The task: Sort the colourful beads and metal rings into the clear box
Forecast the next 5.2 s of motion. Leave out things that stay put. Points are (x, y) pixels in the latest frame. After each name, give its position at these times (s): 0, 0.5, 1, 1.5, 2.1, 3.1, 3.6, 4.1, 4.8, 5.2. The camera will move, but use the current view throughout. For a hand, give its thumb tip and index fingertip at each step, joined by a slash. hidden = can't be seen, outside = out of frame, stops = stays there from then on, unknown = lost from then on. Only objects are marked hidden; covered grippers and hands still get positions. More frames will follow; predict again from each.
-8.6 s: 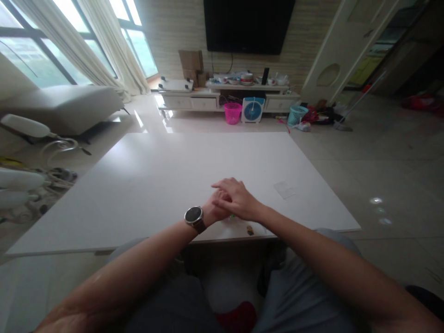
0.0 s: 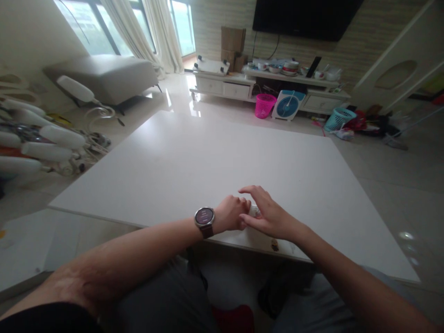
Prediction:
clear plastic lid: (254, 210) (256, 212) (259, 214) (258, 214) (259, 215) stops
right hand: (243, 218)/(238, 197) (262, 225)/(257, 211) (264, 227)/(264, 216) (262, 227)/(262, 215) (262, 231)/(263, 218) (263, 229)/(263, 219) (262, 229)/(263, 218) stops

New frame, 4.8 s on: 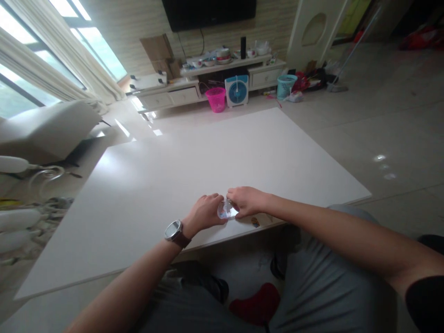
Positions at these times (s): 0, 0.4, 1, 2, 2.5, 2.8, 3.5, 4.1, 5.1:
clear plastic lid: (228, 208) (228, 207) (230, 208) (231, 200) (244, 174) (241, 178) (237, 181) (236, 177) (236, 177)
clear box of colourful beads: (227, 213) (228, 212) (228, 213) (226, 208) (229, 200) (230, 199) (230, 201) stops
left hand: (227, 217)/(222, 209) (227, 216)/(223, 208) (227, 218)/(223, 207) (227, 214)/(228, 197) (224, 208)/(227, 184) (219, 203)/(226, 183) (215, 206)/(218, 204) (221, 200)/(225, 197) (224, 199)/(226, 202)
right hand: (236, 215)/(233, 206) (235, 215)/(233, 204) (237, 216)/(234, 205) (236, 210)/(230, 197) (248, 177)/(248, 174) (243, 172)/(245, 179) (242, 176)/(241, 171) (242, 196)/(240, 197) (244, 208)/(242, 208)

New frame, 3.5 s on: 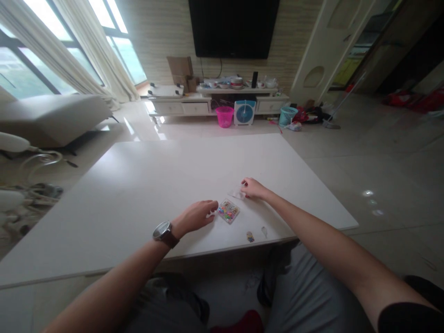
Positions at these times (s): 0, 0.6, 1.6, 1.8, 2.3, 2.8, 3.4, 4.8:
left hand: (213, 215)/(216, 214) (220, 210)/(224, 208) (223, 210)/(224, 213) (223, 211)/(223, 214) (223, 211)/(222, 215) (221, 212)/(222, 214) (220, 212)/(224, 215) (203, 203)/(208, 202)
right hand: (242, 190)/(241, 185) (240, 209)/(238, 210) (241, 221)/(238, 221) (241, 221)/(239, 222) (240, 223)/(237, 223) (239, 224)/(236, 225) (242, 217)/(241, 217) (247, 219)/(243, 217)

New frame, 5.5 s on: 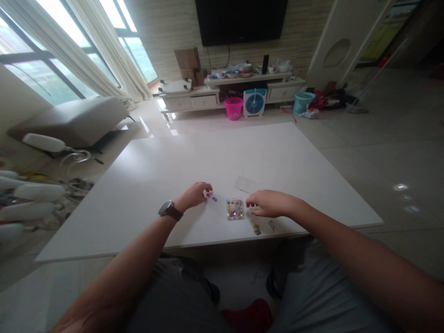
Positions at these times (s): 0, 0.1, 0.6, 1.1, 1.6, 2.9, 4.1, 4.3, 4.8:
left hand: (205, 197)/(212, 194) (204, 197)/(211, 194) (209, 199)/(214, 195) (215, 202)/(217, 201) (213, 202)/(215, 198) (216, 200)/(219, 197) (209, 198)/(213, 198) (208, 196)/(212, 197) (211, 194)/(215, 192)

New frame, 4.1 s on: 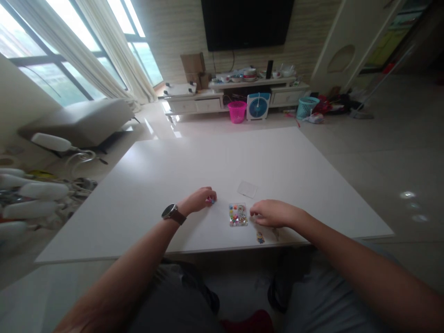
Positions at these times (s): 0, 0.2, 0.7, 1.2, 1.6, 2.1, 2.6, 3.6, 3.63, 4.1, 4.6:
left hand: (212, 202)/(215, 203) (210, 201)/(214, 202) (214, 198)/(218, 197) (233, 213)/(237, 213) (234, 216)/(235, 218) (235, 220)/(236, 219) (235, 219)/(238, 219) (235, 220)/(239, 219) (235, 220)/(239, 219) (236, 220)/(237, 222) (210, 208)/(210, 209)
right hand: (258, 221)/(254, 220) (259, 221)/(255, 220) (255, 221)/(251, 219) (254, 228)/(247, 228) (251, 218)/(252, 220) (254, 211)/(255, 215) stops

